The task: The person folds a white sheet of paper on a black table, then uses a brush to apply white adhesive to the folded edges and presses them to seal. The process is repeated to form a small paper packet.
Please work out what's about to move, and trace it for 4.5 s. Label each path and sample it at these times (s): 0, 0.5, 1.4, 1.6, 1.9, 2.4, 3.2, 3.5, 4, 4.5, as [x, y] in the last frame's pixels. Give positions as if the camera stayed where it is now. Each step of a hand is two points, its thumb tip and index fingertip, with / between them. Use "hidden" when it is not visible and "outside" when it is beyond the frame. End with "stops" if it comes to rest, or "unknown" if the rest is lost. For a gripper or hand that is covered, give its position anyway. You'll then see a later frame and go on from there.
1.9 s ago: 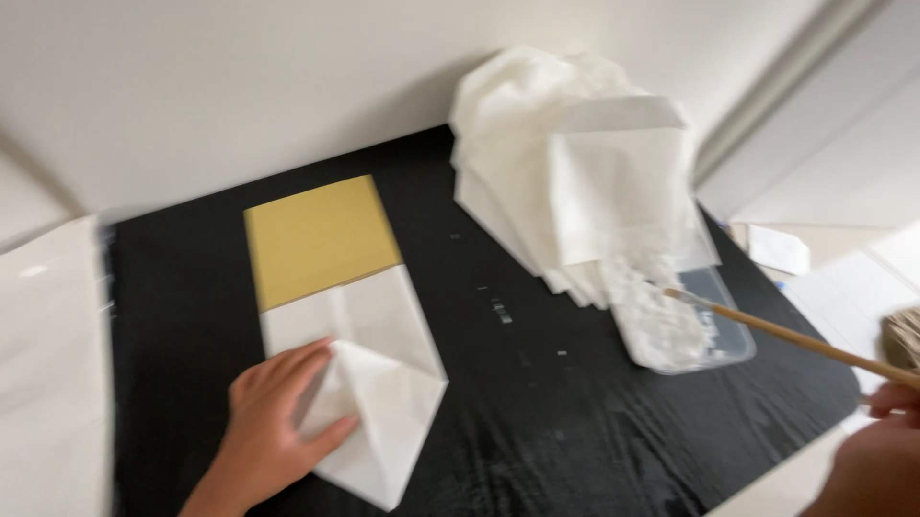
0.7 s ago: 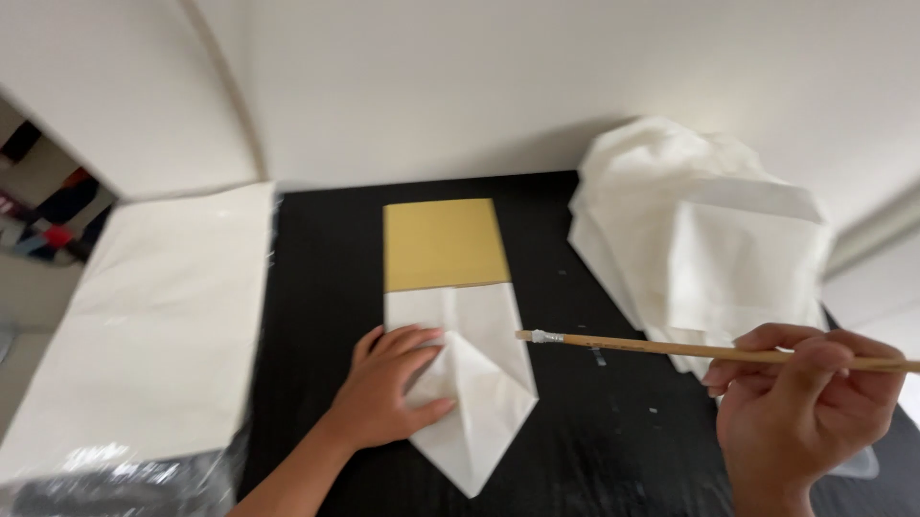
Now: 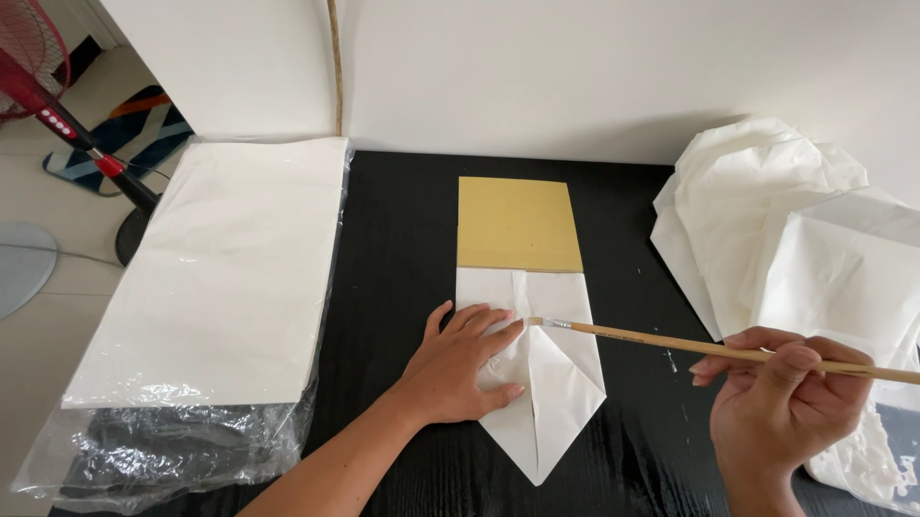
wooden glue brush: [730, 352] [734, 350] [733, 358] [745, 363] [741, 362] [742, 356] [733, 364] [750, 374] [752, 379] [739, 374]
left hand: [522, 389]/[521, 327] [524, 389]/[523, 329] [523, 390]/[527, 327] [523, 388]/[525, 325] [523, 387]/[521, 320] [522, 389]/[533, 319] [523, 388]/[532, 372] stops
right hand: [809, 335]/[800, 351] [803, 333]/[794, 344] [793, 339]/[792, 353] [814, 341]/[797, 353] [790, 341]/[789, 354] [820, 345]/[800, 352] [790, 356]/[779, 358] [820, 360]/[805, 361] [828, 372]/[813, 373] [804, 372]/[792, 370]

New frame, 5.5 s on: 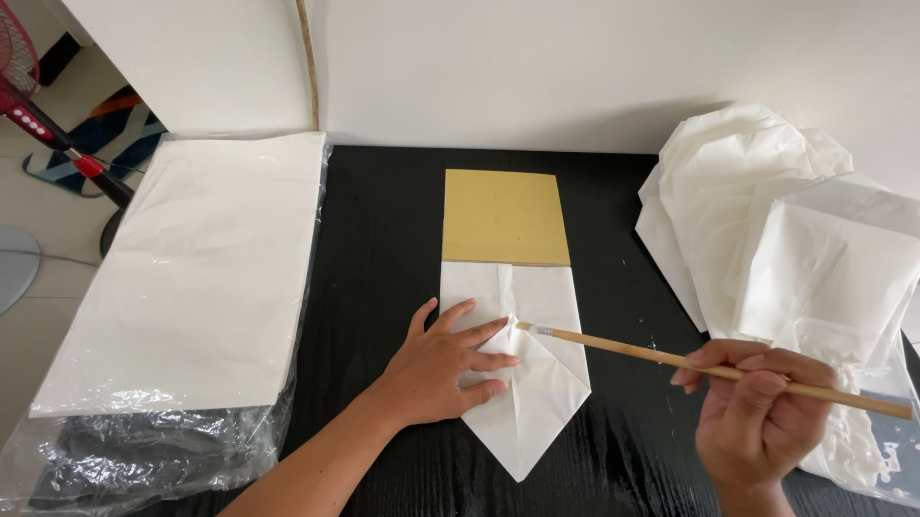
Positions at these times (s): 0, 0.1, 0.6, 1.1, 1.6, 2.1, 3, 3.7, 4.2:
wooden glue brush: [714, 369] [702, 367] [698, 371] [707, 372] [693, 359] [692, 359] [694, 367] [845, 446] outside
left hand: [505, 386]/[517, 368] [506, 387]/[515, 369] [505, 386]/[516, 369] [506, 386]/[516, 368] [505, 385]/[515, 369] [506, 385]/[515, 369] [505, 386]/[516, 368] [503, 384]/[516, 368] [502, 373]/[495, 290]
right hand: [772, 367]/[759, 368] [755, 366]/[741, 365] [740, 368]/[732, 367] [755, 366]/[742, 364] [751, 355]/[739, 351] [741, 354]/[733, 352] [748, 365]/[737, 359] unknown

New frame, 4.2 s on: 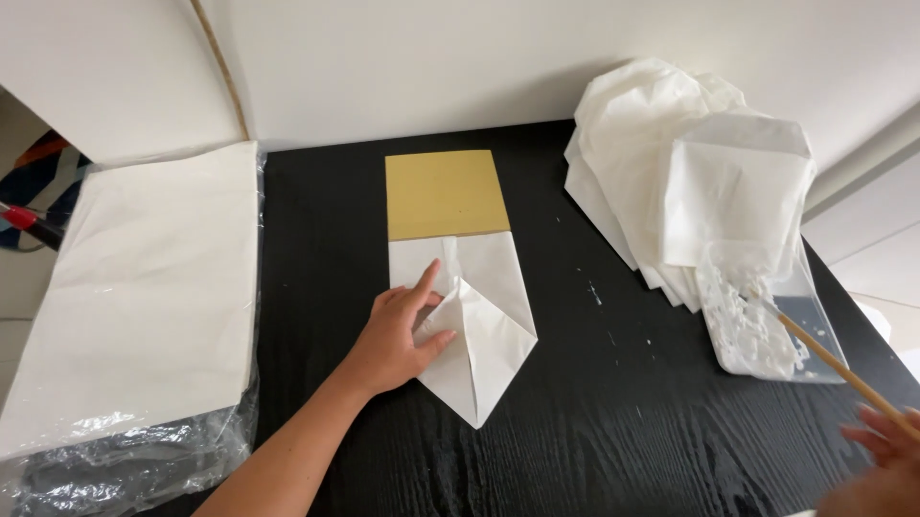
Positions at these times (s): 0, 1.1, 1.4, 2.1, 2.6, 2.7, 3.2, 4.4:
wooden glue brush: [841, 371] [784, 340] stops
left hand: [452, 336]/[434, 261] [440, 335]/[429, 263] [440, 329]/[428, 265] [449, 342]/[453, 280] [467, 382]/[468, 296] [462, 358]/[463, 290] [464, 358]/[461, 290] [465, 354]/[468, 343]
right hand: outside/[897, 403] [503, 350]/[512, 311] [472, 332]/[483, 310] [467, 329]/[464, 319] [474, 362]/[459, 347] [475, 354]/[461, 345] [468, 349]/[472, 334] [491, 328]/[487, 327]

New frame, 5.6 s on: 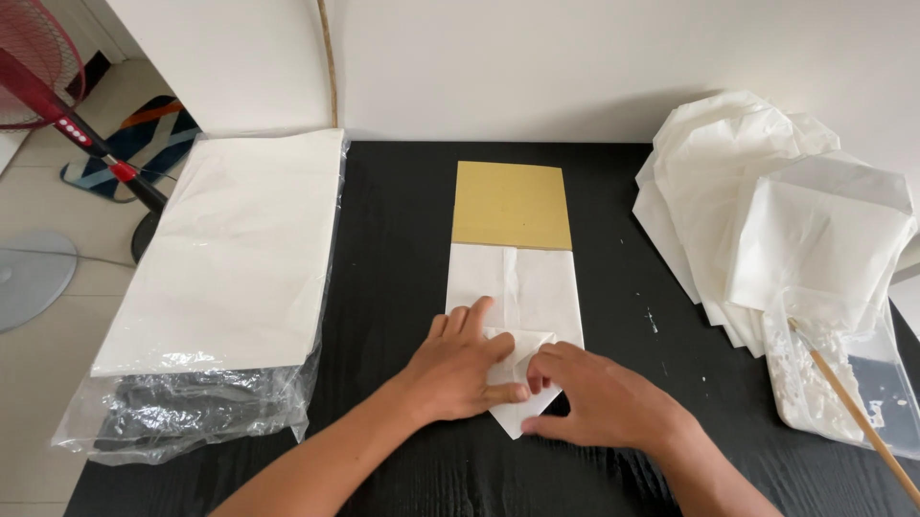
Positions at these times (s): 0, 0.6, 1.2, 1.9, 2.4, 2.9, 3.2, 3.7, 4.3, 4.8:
folded white paper packet with yellow card insert: [512, 289] [512, 286] [506, 290] [503, 312] [517, 356] [508, 400] [510, 404] [516, 318] [516, 277] [519, 275]
left hand: [535, 395]/[498, 366] [501, 431]/[506, 356] [497, 502]/[502, 357] [497, 516]/[495, 380] outside/[489, 490] outside outside [510, 416]/[492, 431] [499, 394]/[487, 380] [494, 401]/[478, 381]
right hand: [532, 428]/[541, 397] [526, 429]/[528, 358] [500, 479]/[502, 370] [493, 491]/[497, 420] outside/[510, 493] outside outside [526, 422]/[535, 430] [511, 370]/[541, 380] [508, 366]/[544, 378]

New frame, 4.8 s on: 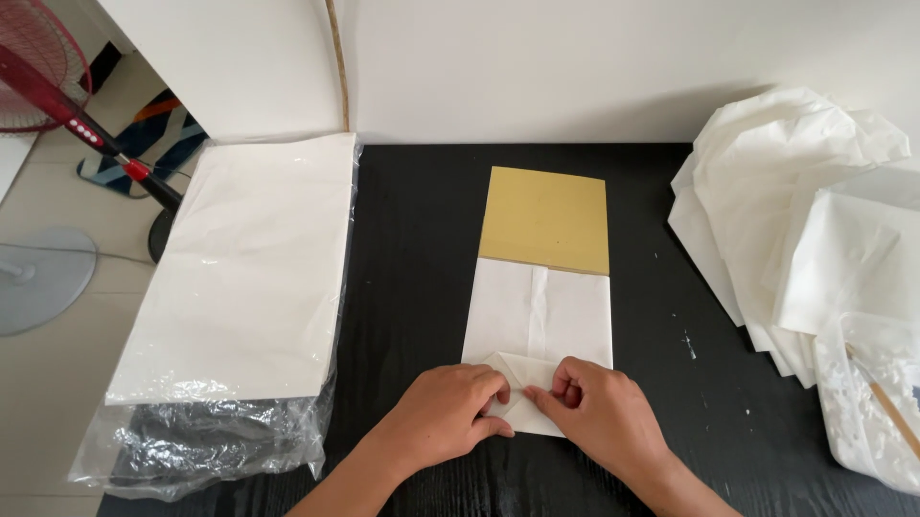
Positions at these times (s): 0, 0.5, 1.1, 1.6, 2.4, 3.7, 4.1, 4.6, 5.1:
wooden glue brush: [890, 408] [890, 408] [890, 408] [890, 408] [890, 408] [890, 408] [890, 408] outside outside
folded white paper packet with yellow card insert: [542, 297] [542, 299] [543, 308] [542, 309] [539, 309] [544, 312] [539, 295] [526, 287] [540, 294]
left hand: [514, 434]/[498, 410] [497, 428]/[500, 409] [517, 444]/[498, 425] [516, 414]/[499, 415] [517, 441]/[498, 415] [520, 431]/[481, 427] [504, 405]/[470, 406] [488, 410]/[470, 394] [491, 425]/[504, 425]
right hand: [529, 394]/[568, 409] [535, 396]/[567, 411] [552, 427]/[566, 437] [553, 423]/[569, 435] [539, 392]/[576, 407] outside outside outside outside

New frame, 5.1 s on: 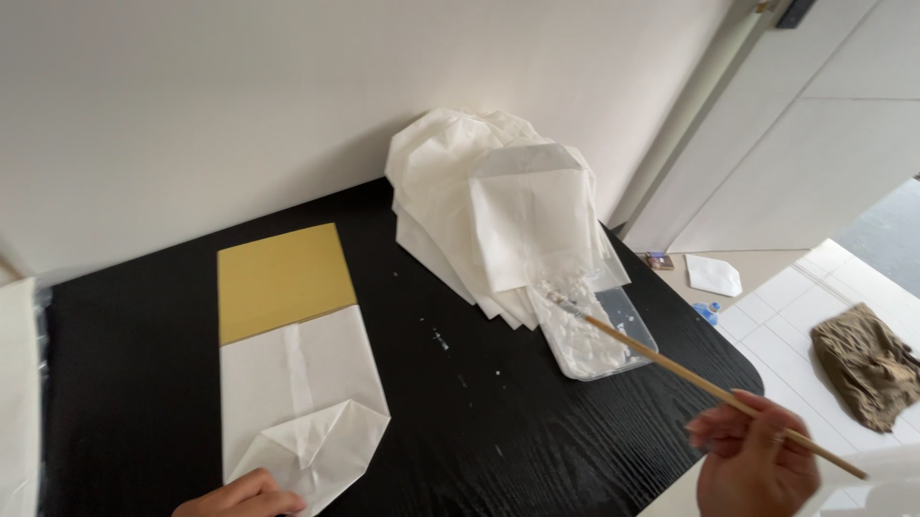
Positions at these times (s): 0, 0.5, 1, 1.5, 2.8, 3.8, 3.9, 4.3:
wooden glue brush: [704, 385] [422, 332] [361, 385] [341, 409] [342, 408] [353, 409] stops
folded white paper packet with yellow card insert: [298, 359] [279, 381] [276, 370] stops
left hand: outside/[303, 514] outside outside/[251, 500] outside/[255, 484] outside/[261, 440] outside/[283, 440] stops
right hand: [781, 404]/[740, 396] [540, 261]/[508, 293] [458, 314]/[445, 344] [449, 331]/[435, 365] [448, 335]/[437, 366] [461, 320]/[455, 354] [465, 316]/[461, 351] [461, 319]/[453, 353]

